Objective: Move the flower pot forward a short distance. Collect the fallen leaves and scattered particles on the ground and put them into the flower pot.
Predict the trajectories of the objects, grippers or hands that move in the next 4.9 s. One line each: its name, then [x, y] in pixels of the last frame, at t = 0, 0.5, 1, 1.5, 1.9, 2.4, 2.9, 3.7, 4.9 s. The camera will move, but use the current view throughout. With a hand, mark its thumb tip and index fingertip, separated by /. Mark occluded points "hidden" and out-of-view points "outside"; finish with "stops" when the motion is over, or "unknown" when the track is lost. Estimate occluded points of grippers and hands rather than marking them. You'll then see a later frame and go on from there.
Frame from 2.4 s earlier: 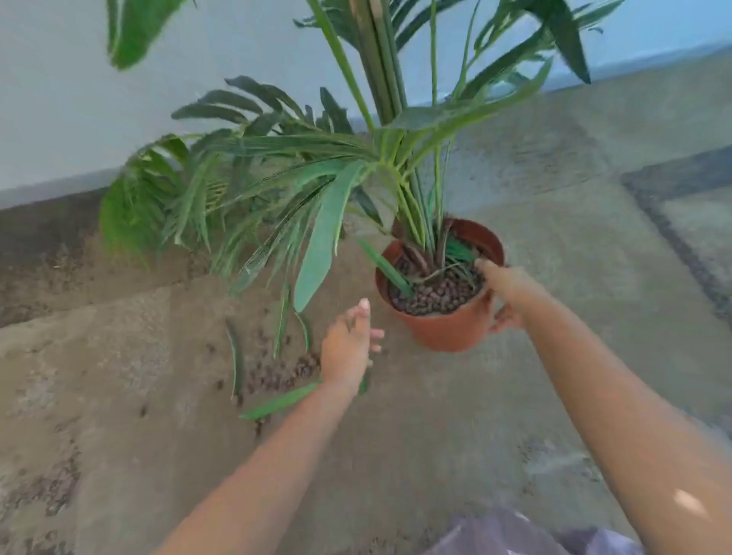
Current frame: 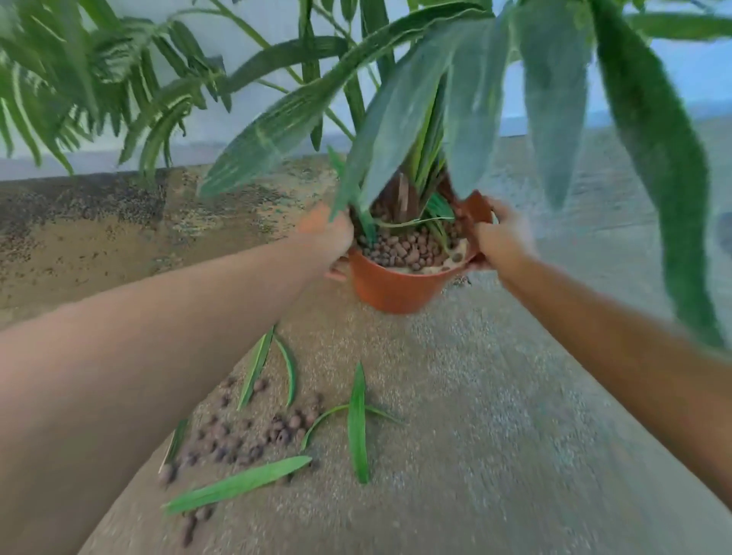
bright green leaf: [358, 423] [358, 423] [358, 423] [369, 436] [376, 407] [357, 377] [350, 360] [344, 428] [337, 464]
handful of brown clay pebbles: hidden hidden hidden hidden hidden hidden hidden [356, 439] [356, 475]
left hand: [346, 208]/[343, 225] [308, 254]/[301, 255] [184, 409]/[180, 413] [183, 416]/[165, 407] [173, 360]/[177, 332] [178, 315]/[205, 292] [331, 370]/[330, 356] outside/[9, 475] [112, 421]/[145, 370]
right hand: [472, 230]/[471, 201] [482, 263]/[473, 271] [360, 418]/[364, 381] [368, 454]/[352, 423] [373, 413]/[359, 392] [355, 390]/[339, 384] [342, 372]/[333, 353] [338, 425]/[322, 421] [348, 441]/[327, 450]

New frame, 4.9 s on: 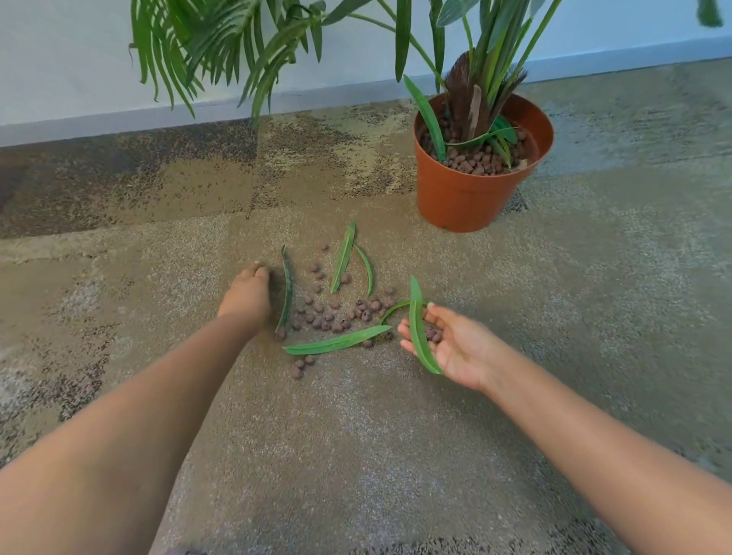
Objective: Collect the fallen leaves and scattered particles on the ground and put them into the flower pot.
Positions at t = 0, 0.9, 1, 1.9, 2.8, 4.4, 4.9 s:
bright green leaf: [417, 326] [424, 323] [423, 327] [444, 329] [409, 313] [481, 158] [489, 154]
handful of brown clay pebbles: [433, 333] [440, 334] [439, 335] [457, 340] [415, 336] [490, 152] hidden
left hand: [246, 293]/[263, 263] [309, 290]/[312, 284] [393, 303]/[401, 291] [318, 363]/[299, 348] [423, 333]/[420, 323] [471, 160]/[472, 162] [462, 145]/[463, 155]
right hand: [427, 308]/[410, 314] [448, 299]/[418, 309] [449, 296]/[413, 308] [456, 315]/[435, 319] [416, 312]/[390, 316] [489, 136]/[480, 133] [479, 141]/[485, 124]

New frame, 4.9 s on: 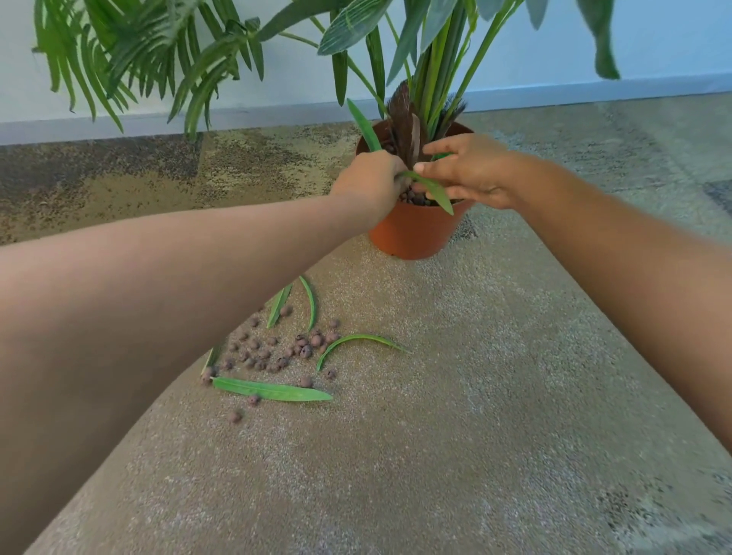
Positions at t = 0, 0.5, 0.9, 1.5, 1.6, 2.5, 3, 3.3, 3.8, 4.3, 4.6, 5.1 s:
bright green leaf: [426, 184] [413, 184] [407, 206] [436, 211] [443, 209] [405, 194] stops
arched green leaf: [357, 336] [357, 336] [357, 336] [357, 336] [357, 336] [358, 334] [331, 331] [225, 320] [195, 431] [232, 457] [205, 413] [113, 381]
handful of brown clay pebbles: hidden hidden hidden hidden hidden hidden hidden hidden hidden hidden [224, 389] [136, 363]
left hand: [397, 175]/[400, 184] [377, 153]/[383, 119] [315, 213]/[329, 191] [277, 249]/[289, 235] [273, 256]/[283, 243] [291, 318]/[313, 313] [322, 304]/[339, 304] [237, 300]/[258, 301] [212, 408]/[230, 412] [249, 397]/[262, 410] [235, 367]/[239, 385] [145, 338]/[152, 351]
right hand: [413, 172]/[422, 153] [434, 184]/[434, 164] [409, 207]/[394, 194] [438, 231]/[429, 201] [452, 227]/[436, 203] [366, 344]/[358, 326] [325, 349]/[319, 332] [229, 406]/[233, 387] [271, 405]/[250, 399] [214, 417]/[219, 408] [247, 388]/[237, 379] [232, 394]/[194, 373]

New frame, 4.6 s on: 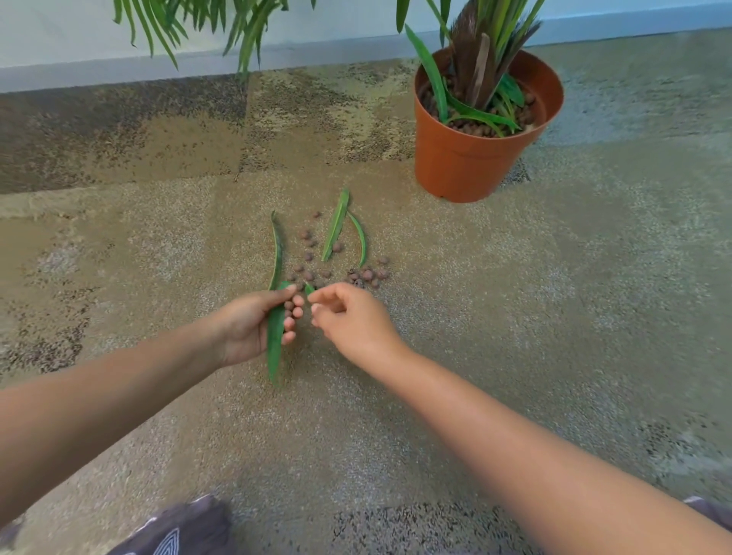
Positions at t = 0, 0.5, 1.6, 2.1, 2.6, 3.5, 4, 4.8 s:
arched green leaf: [276, 326] [197, 293] [313, 324] [296, 317] [340, 317] hidden hidden [499, 122]
handful of brown clay pebbles: [289, 308] [213, 281] [301, 305] [305, 296] [331, 303] hidden hidden hidden
left hand: [298, 290]/[304, 304] [219, 260]/[226, 270] [323, 281]/[336, 297] [311, 283]/[322, 295] [349, 278]/[364, 293] unknown
right hand: [313, 305]/[303, 298] [294, 316]/[259, 296] [322, 298]/[311, 305] [398, 343]/[381, 330] [344, 293]/[339, 264] unknown

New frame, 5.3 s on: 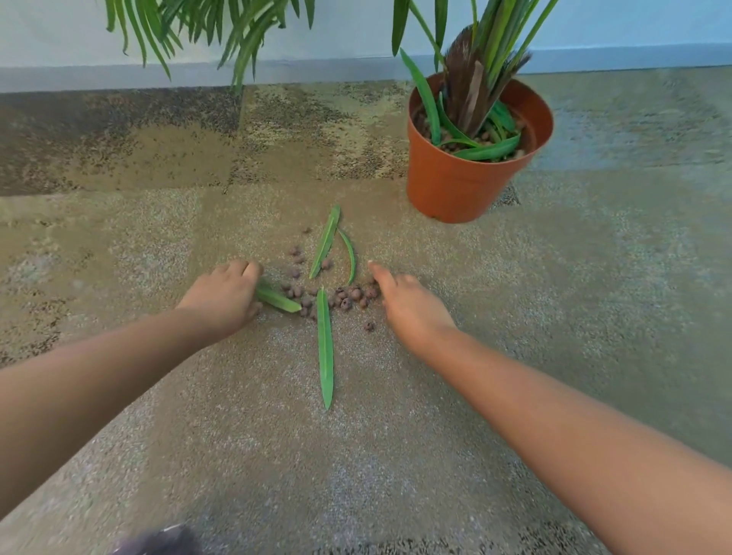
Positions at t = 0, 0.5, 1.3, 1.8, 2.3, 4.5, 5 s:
narrow dark-edged green leaf: [270, 296] [291, 299] [306, 273] [294, 315] [310, 314] hidden hidden
handful of brown clay pebbles: [366, 293] [373, 297] [340, 300] [281, 323] [293, 323] hidden hidden
left hand: [262, 298]/[258, 271] [274, 306]/[266, 300] [326, 259]/[348, 259] [270, 286]/[286, 282] [289, 286]/[297, 288] unknown
right hand: [403, 306]/[373, 260] [394, 301]/[373, 279] [342, 300]/[329, 281] [373, 337]/[361, 323] [343, 267]/[346, 263] unknown

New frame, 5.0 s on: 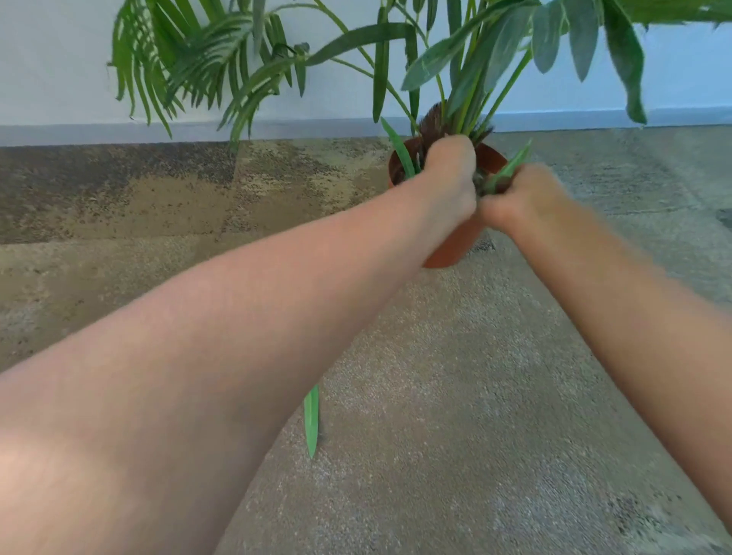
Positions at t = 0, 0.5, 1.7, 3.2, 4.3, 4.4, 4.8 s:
long broad green leaf: [311, 414] [311, 414] [311, 414] [311, 414] [348, 408] [353, 409] [359, 406]
straight ribbed green leaf: [319, 295] [319, 295] [319, 295] [386, 304] [272, 347] [278, 337] [308, 365]
thin curved green leaf: [342, 306] [342, 306] [342, 306] [394, 326] [285, 364] [291, 357] [314, 386]

